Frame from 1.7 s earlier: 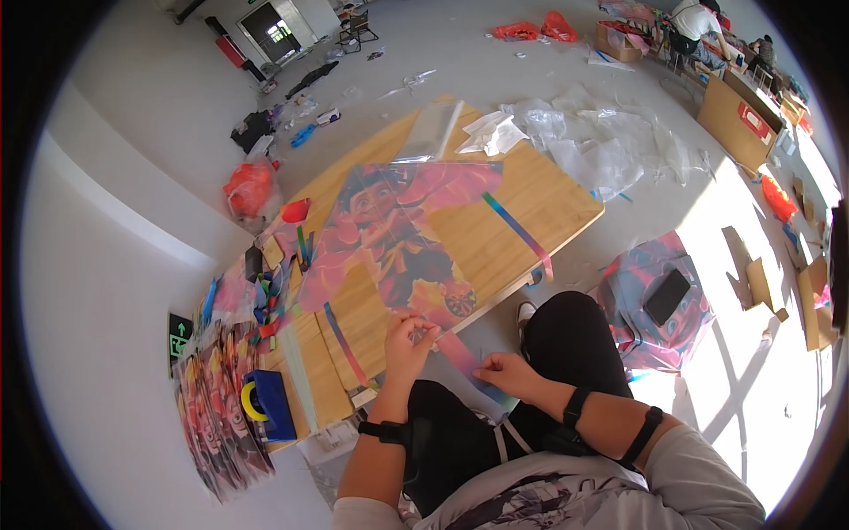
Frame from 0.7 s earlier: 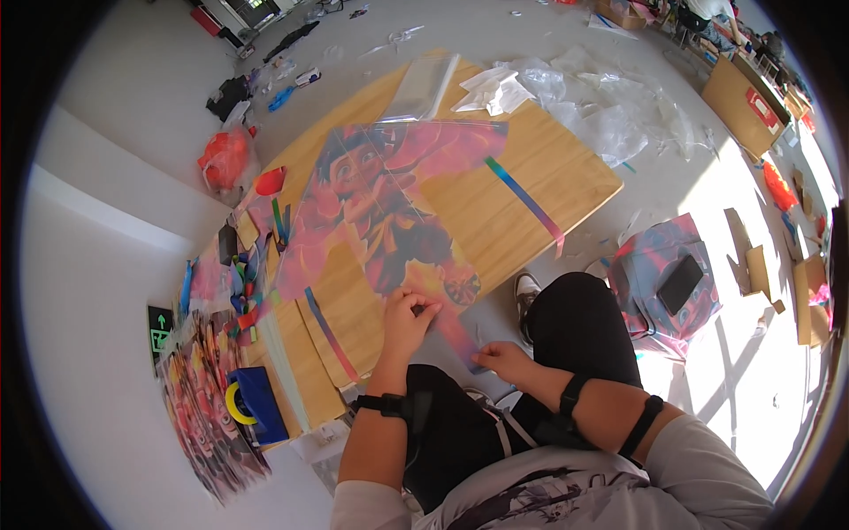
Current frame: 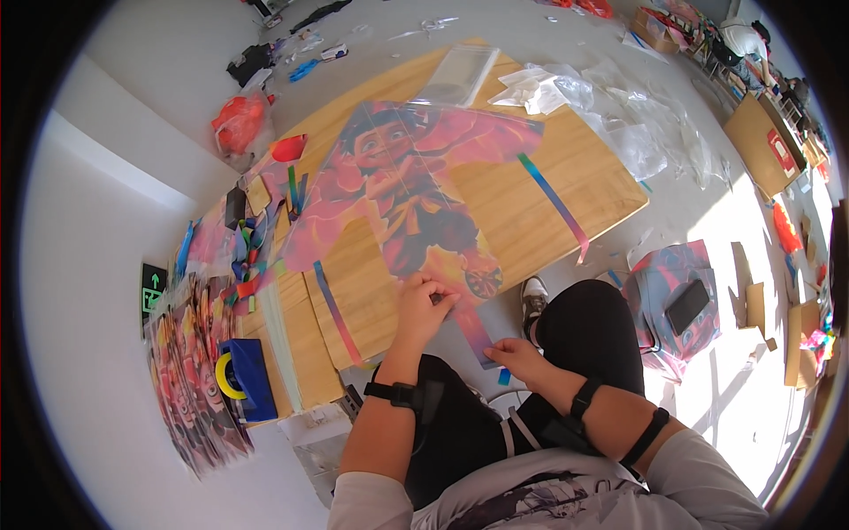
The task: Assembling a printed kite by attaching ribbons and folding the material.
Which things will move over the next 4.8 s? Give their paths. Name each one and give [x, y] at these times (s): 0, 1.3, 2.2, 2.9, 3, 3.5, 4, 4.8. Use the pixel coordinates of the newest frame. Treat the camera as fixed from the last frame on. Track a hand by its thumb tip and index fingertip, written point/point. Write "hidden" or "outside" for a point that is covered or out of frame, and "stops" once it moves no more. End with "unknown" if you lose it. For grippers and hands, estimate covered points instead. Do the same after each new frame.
wide rainbow tail ribbon: [475, 334] [474, 331] [488, 355] [482, 394] [483, 400] [524, 437] [517, 398] [392, 206]
left hand: [457, 297]/[447, 295] [458, 296]/[443, 284] [494, 379]/[487, 361] [442, 333]/[416, 300] [436, 326]/[415, 297] [506, 448]/[534, 438] [481, 405]/[502, 389] [293, 91]/[301, 84]
right hand: [484, 350]/[484, 356] [480, 346]/[480, 349] [488, 344]/[482, 331] [523, 450]/[500, 441] [529, 460]/[505, 453] [520, 372]/[496, 377] [524, 367]/[496, 379] [528, 366]/[510, 376]

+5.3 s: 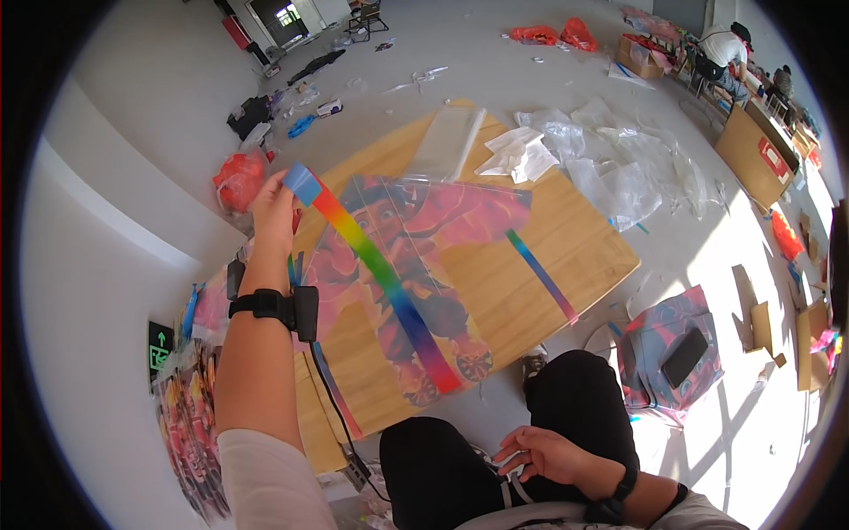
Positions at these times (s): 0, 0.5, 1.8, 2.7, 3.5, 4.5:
wide rainbow tail ribbon: [379, 270] [409, 303] [418, 325] [413, 331] [415, 326] [420, 315]
left hand: [290, 176]/[294, 168] [357, 237]/[361, 228] [416, 364]/[422, 338] [380, 275]/[370, 261] [375, 256]/[372, 263] [386, 252]/[380, 257]
right hand: [520, 439]/[504, 445] [472, 409]/[455, 387] [444, 378]/[448, 381] [464, 384]/[460, 379] [471, 396]/[454, 382] [480, 400]/[460, 389]

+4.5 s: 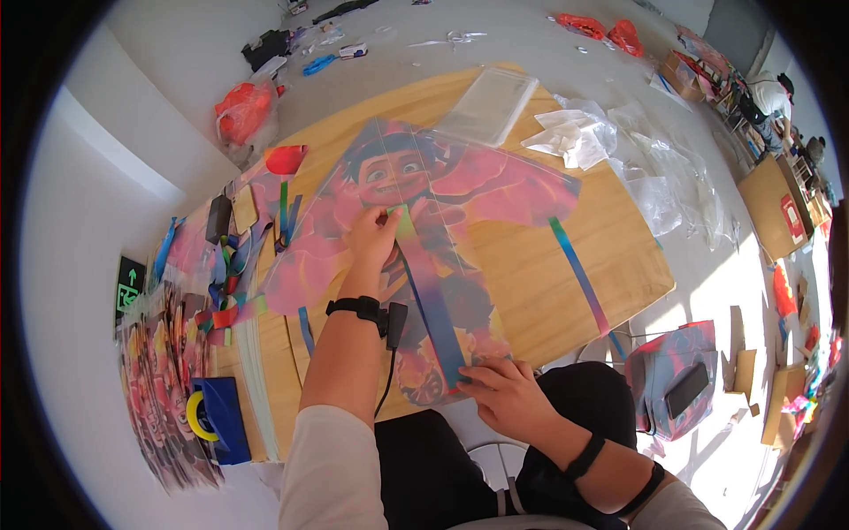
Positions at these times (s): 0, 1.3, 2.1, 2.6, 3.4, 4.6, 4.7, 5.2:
left hand: [398, 211]/[389, 216] [395, 209]/[394, 207] [392, 212]/[389, 204] [394, 212]/[390, 204] [384, 210]/[378, 201] [421, 238]/[407, 210] [423, 237]/[409, 208] [390, 216]/[389, 200]
right hand: [486, 404]/[466, 390] [480, 404]/[462, 390] [473, 420]/[460, 391] [470, 423]/[458, 394] [475, 415]/[464, 390] [479, 415]/[465, 394] stops

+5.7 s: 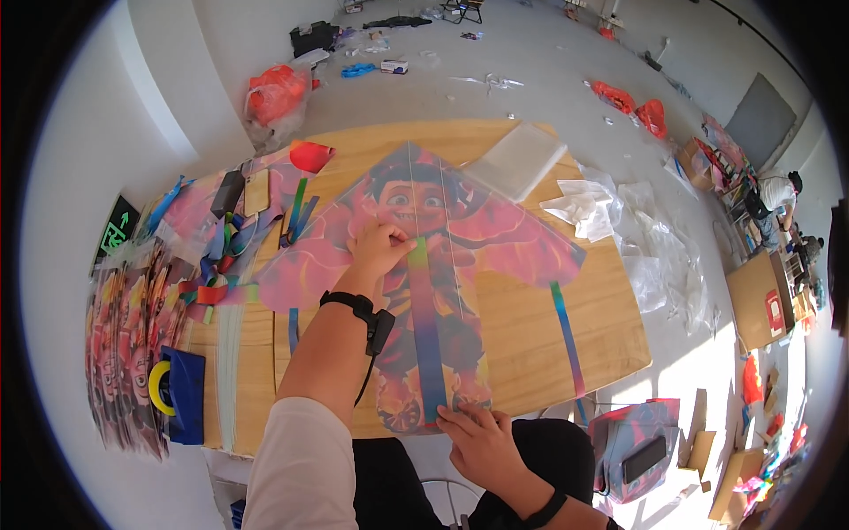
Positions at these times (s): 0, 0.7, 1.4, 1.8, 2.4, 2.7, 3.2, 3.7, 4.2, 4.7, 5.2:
left hand: [409, 245]/[397, 241] [408, 245]/[399, 243] [406, 244]/[398, 242] [407, 245]/[398, 243] [405, 243]/[395, 240] [399, 231]/[391, 232] [344, 285]/[348, 283] [354, 439]/[363, 426] [404, 421]/[395, 399] [306, 363]/[294, 349] [275, 288]/[277, 289]
right hand: [458, 446]/[443, 423] [457, 448]/[440, 425] [458, 450]/[437, 426] [456, 449]/[439, 428] [455, 449]/[438, 429] [457, 444]/[441, 424] [487, 403]/[481, 394] [536, 401]/[533, 390] [558, 450]/[550, 445] [562, 439]/[553, 438] [560, 442]/[552, 442]

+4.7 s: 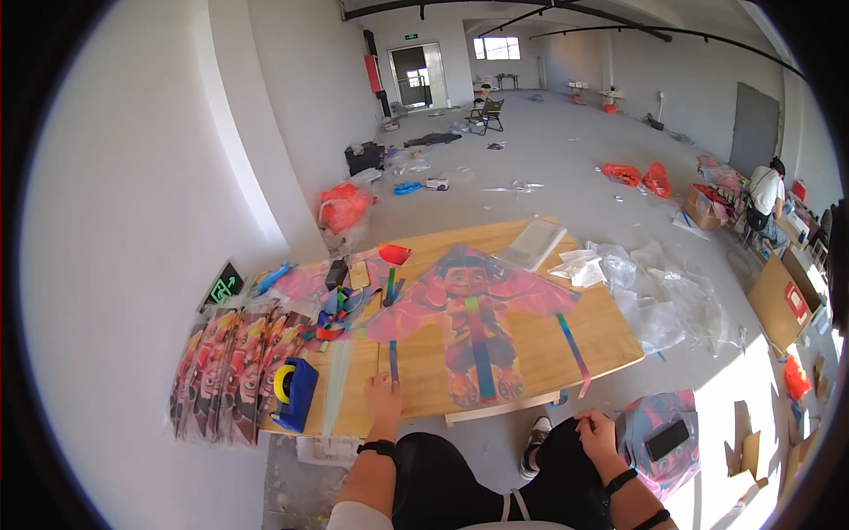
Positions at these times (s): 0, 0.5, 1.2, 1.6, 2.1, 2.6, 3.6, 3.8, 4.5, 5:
left hand: [394, 385]/[387, 375] [369, 344]/[370, 344] [392, 329]/[392, 319] [391, 324]/[383, 312] [363, 328]/[360, 322] [382, 364]/[375, 347] [365, 347]/[358, 336] [362, 346]/[356, 342] [378, 306]/[379, 292] [478, 271]/[474, 279]
right hand: [583, 420]/[576, 420] [581, 421]/[574, 421] [586, 427]/[577, 426] [587, 428]/[576, 427] [583, 428]/[573, 428] [580, 425]/[572, 426] [582, 428]/[574, 427] [580, 427]/[572, 427] [570, 428]/[563, 425] [531, 375]/[528, 356]

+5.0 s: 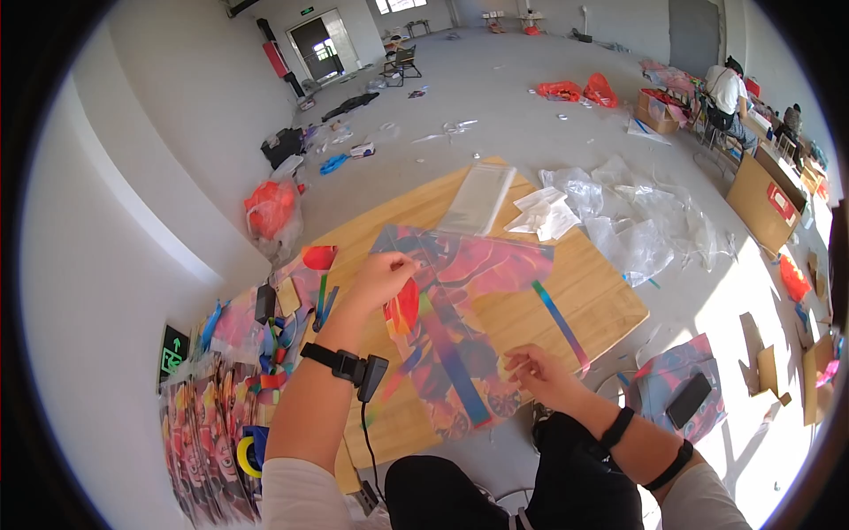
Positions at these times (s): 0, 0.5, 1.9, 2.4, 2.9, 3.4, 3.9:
left hand: [414, 262]/[413, 271] [458, 227]/[474, 247] [470, 233]/[490, 245] [486, 241]/[498, 242] [404, 292]/[396, 306] [412, 296]/[393, 307] [399, 311]/[391, 326]
right hand: [518, 377]/[508, 354] [469, 300]/[476, 286] [541, 294]/[545, 279] [513, 272]/[520, 270] [521, 271]/[527, 271] [522, 273]/[526, 274] [511, 289]/[521, 294]

